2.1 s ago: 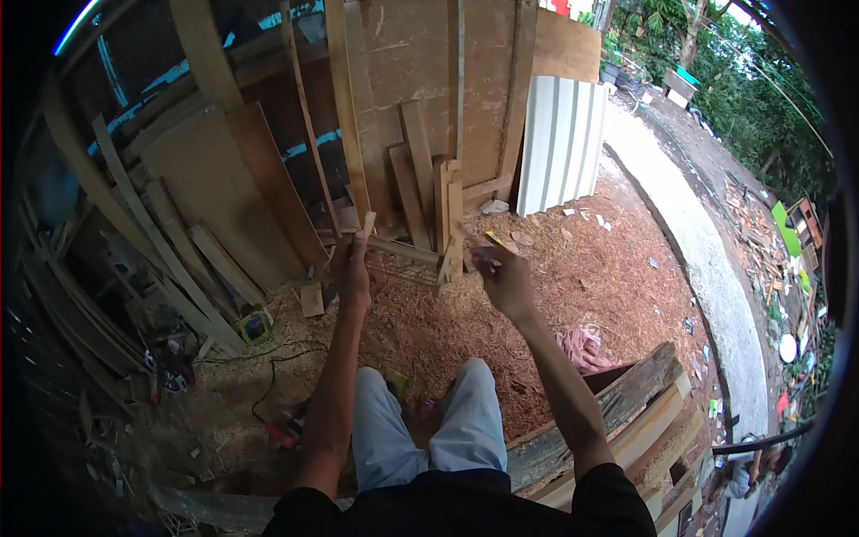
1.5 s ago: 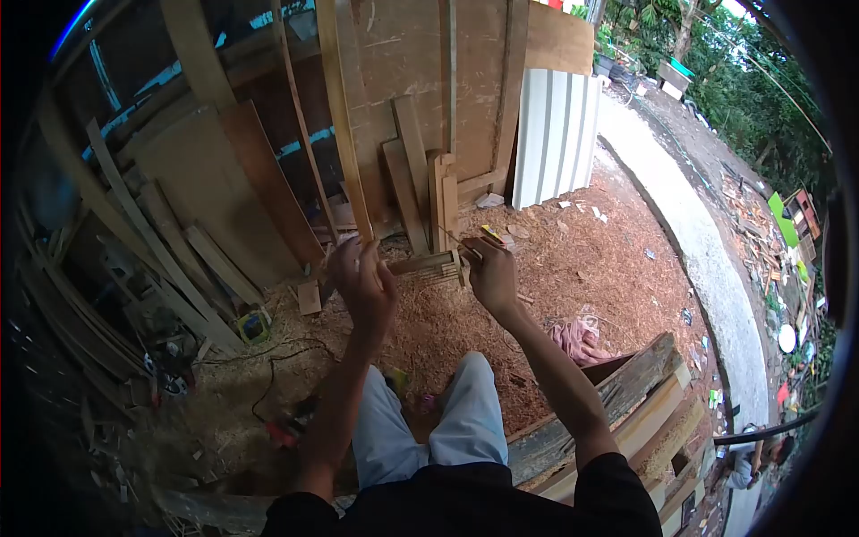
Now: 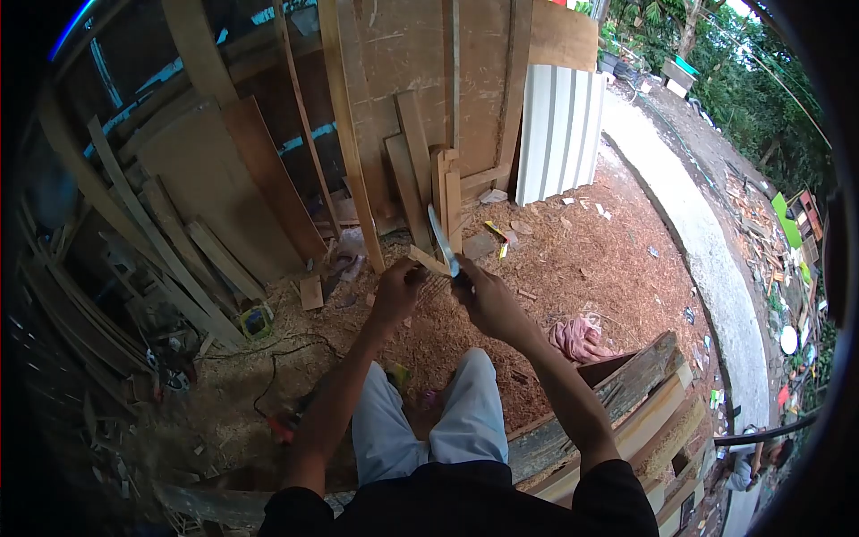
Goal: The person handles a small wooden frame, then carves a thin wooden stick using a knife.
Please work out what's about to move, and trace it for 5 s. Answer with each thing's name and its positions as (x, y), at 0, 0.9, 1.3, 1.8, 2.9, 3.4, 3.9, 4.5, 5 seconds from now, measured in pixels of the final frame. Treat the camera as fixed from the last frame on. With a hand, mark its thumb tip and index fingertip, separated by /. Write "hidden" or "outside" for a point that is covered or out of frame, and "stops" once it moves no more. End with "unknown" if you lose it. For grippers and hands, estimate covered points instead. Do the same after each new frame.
small wooden frame with thin bars: (424, 273) (411, 269) (413, 265) (430, 274) (436, 293) (464, 304) (460, 290) (450, 276) (450, 268)
knife with black handle: (447, 250) (429, 260) (427, 266) (472, 238) (471, 248) (502, 256) (520, 261) (506, 244) (514, 248)
left hand: (427, 269)/(428, 264) (409, 265)/(410, 261) (408, 265)/(411, 261) (420, 276)/(421, 269) (434, 271)/(435, 271) (452, 295)/(453, 289) (430, 297)/(431, 296) (413, 299)/(414, 287) (398, 285)/(389, 264)
right hand: (459, 287)/(457, 257) (443, 302)/(438, 266) (446, 313)/(442, 276) (456, 260)/(455, 260) (469, 264)/(474, 264) (492, 274)/(489, 275) (504, 274)/(498, 276) (505, 259)/(492, 266) (496, 272)/(493, 263)

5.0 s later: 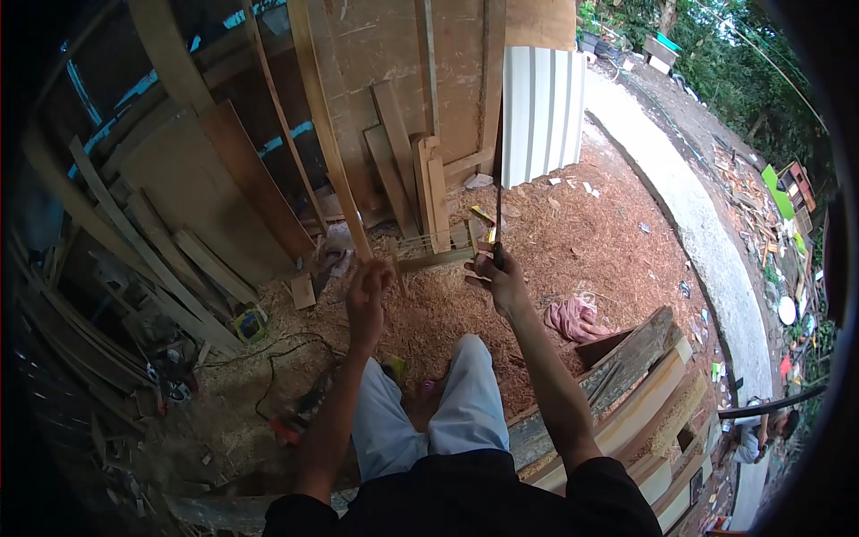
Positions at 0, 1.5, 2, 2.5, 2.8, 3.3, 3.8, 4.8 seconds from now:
small wooden frame with thin bars: (434, 255) (475, 291) (545, 401) (548, 418) (541, 426) stops
knife with black handle: (498, 231) (527, 292) (572, 425) (578, 448) (581, 424) (585, 420) (592, 421) (577, 243)
thin wooden stick: hidden hidden hidden hidden hidden hidden (606, 389) (513, 262)
left hand: (381, 276)/(371, 256) (445, 274)/(446, 265) (541, 375)/(545, 368) (585, 384)/(588, 385) (586, 391)/(591, 398) (594, 392)/(601, 398) (600, 386)/(607, 393) (478, 268)/(487, 263)
right hand: (480, 257)/(477, 248) (511, 306)/(511, 305) (560, 428)/(556, 431) (574, 447)/(573, 449) (576, 427)/(576, 431) (580, 427)/(584, 430) (588, 425)/(589, 427) (563, 252)/(551, 261)

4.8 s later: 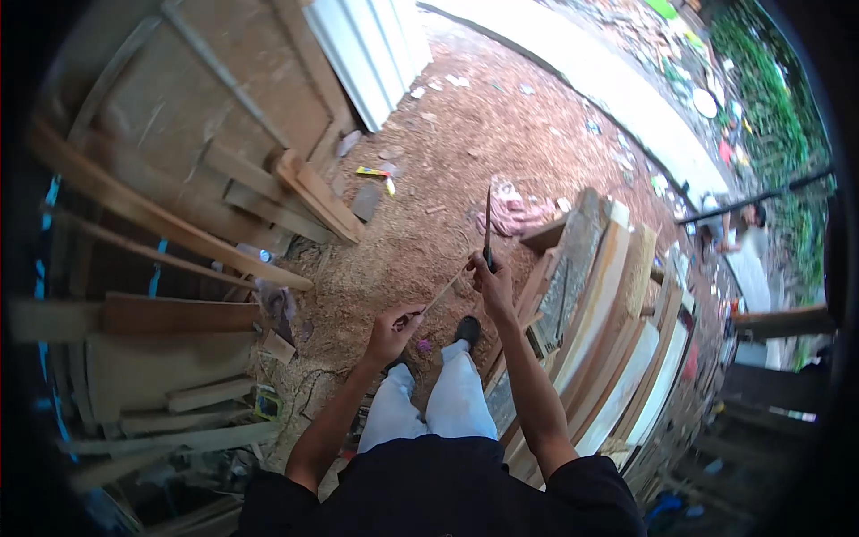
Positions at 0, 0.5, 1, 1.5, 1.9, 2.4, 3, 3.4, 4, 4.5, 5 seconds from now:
knife with black handle: (487, 235) (374, 270) (377, 296) (385, 357) (369, 333) (378, 306) (397, 350) (399, 304) (400, 400) (407, 404) (387, 370)
thin wooden stick: (442, 291) (375, 304) (379, 291) (383, 319) (366, 340) (390, 358) (410, 371) (401, 386) (395, 392) (398, 387) (388, 390)
left hand: (418, 318)/(422, 307) (377, 321)/(375, 306) (388, 327)/(386, 317) (394, 355)/(398, 350) (385, 372)/(381, 362) (403, 383)/(397, 371) (419, 395)/(414, 382) (410, 403)/(406, 392) (411, 416)/(417, 411) (416, 414)/(420, 410) (409, 416)/(401, 402)
right hand: (478, 254)/(472, 263) (387, 282)/(387, 279) (392, 304)/(393, 301) (399, 350)/(398, 345) (384, 332)/(383, 325) (402, 307)/(396, 302) (424, 342)/(419, 333) (402, 302)/(406, 291) (408, 390)/(411, 384) (415, 391)/(414, 389) (409, 368)/(411, 365)

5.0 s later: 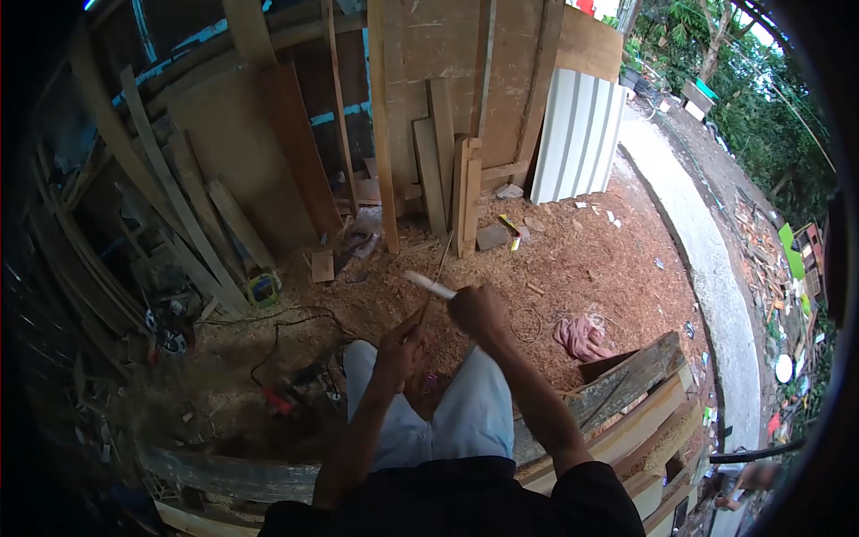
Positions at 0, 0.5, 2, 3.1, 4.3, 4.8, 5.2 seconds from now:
knife with black handle: (438, 287) (440, 280) (420, 314) (496, 249) (426, 320) (435, 289) (439, 279)
thin wooden stick: (435, 282) (432, 289) (443, 284) (437, 299) (452, 268) stops
left hand: (423, 328)/(427, 312) (420, 330)/(421, 308) (423, 328)/(433, 320) (416, 349)/(421, 327) (439, 320)/(442, 294) (429, 315)/(441, 309) (432, 312)/(443, 299)
right hand: (458, 303)/(459, 307) (461, 289)/(459, 288) (443, 307)/(444, 309) (495, 267)/(504, 276) (451, 307)/(453, 302) (462, 288)/(461, 285) (465, 276)/(466, 276)

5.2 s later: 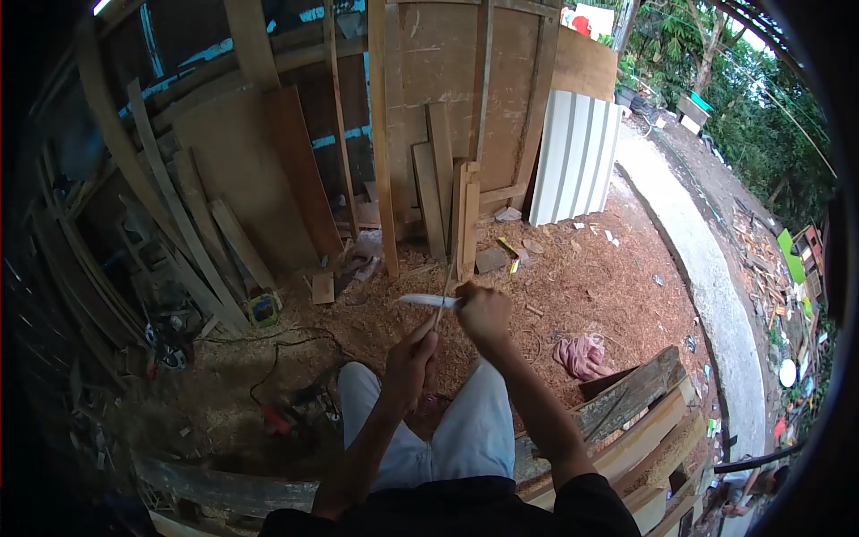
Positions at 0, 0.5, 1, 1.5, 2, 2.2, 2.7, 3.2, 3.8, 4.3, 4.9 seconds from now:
knife with black handle: (438, 301) (433, 318) (487, 286) (428, 330) (471, 279) (436, 327) (476, 284) (462, 293) (518, 271) (527, 287) (467, 351)
thin wooden stick: (446, 289) (453, 296) (440, 312) (452, 297) (448, 305) (457, 302) (449, 309) (456, 320) (444, 326) (447, 313) (401, 328)
left hand: (430, 332)/(441, 320) (439, 343)/(442, 322) (425, 352)/(430, 329) (436, 342)/(438, 352) (432, 349)/(437, 329) (439, 351)/(441, 333) (434, 353)/(437, 332) (441, 355)/(446, 335) (422, 370)/(428, 349) (405, 321)/(406, 306) (424, 329)/(426, 317)
right hand: (463, 297)/(464, 298) (462, 303)/(463, 303) (492, 299)/(498, 304) (449, 320)/(452, 318) (480, 295)/(483, 295) (456, 327)/(456, 326) (492, 294)/(490, 293) (484, 296)/(481, 293) (510, 277)/(516, 290) (496, 295)/(491, 299) (443, 356)/(433, 359)

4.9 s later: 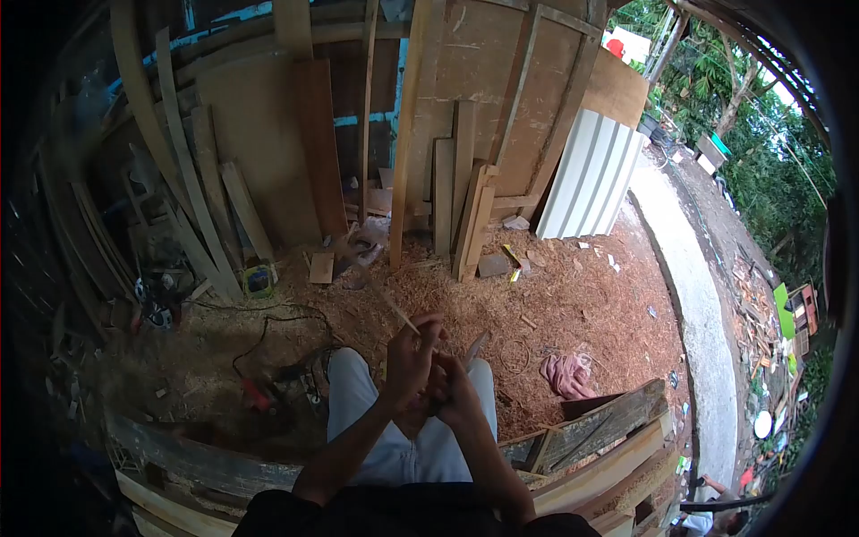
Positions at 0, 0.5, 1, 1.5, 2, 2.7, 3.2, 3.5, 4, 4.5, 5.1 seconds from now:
knife with black handle: (470, 354) (516, 281) (449, 303) (446, 315) (481, 268) (505, 279) (429, 342) (479, 276) (491, 321) (448, 318) (460, 301)
thin wooden stick: (408, 322) (467, 257) (465, 260) (468, 269) (456, 297) (445, 288) (467, 291) (459, 317) (461, 290) (471, 296) (466, 295)
left hand: (433, 327)/(436, 315) (439, 317)/(451, 311) (441, 325)/(448, 302) (454, 337)/(456, 304) (437, 348)/(444, 322) (422, 346)/(428, 321) (442, 353)/(448, 359) (433, 365)/(443, 344) (435, 345)/(445, 322) stops
right hand: (445, 357)/(435, 358) (486, 289)/(474, 287) (463, 305)/(466, 309) (470, 302)/(470, 304) (495, 283)/(501, 288) (506, 294)/(510, 306) (455, 332)/(459, 331) (501, 290)/(503, 295) (481, 323)/(483, 332) (468, 316)/(469, 315) (480, 312)/(485, 315)

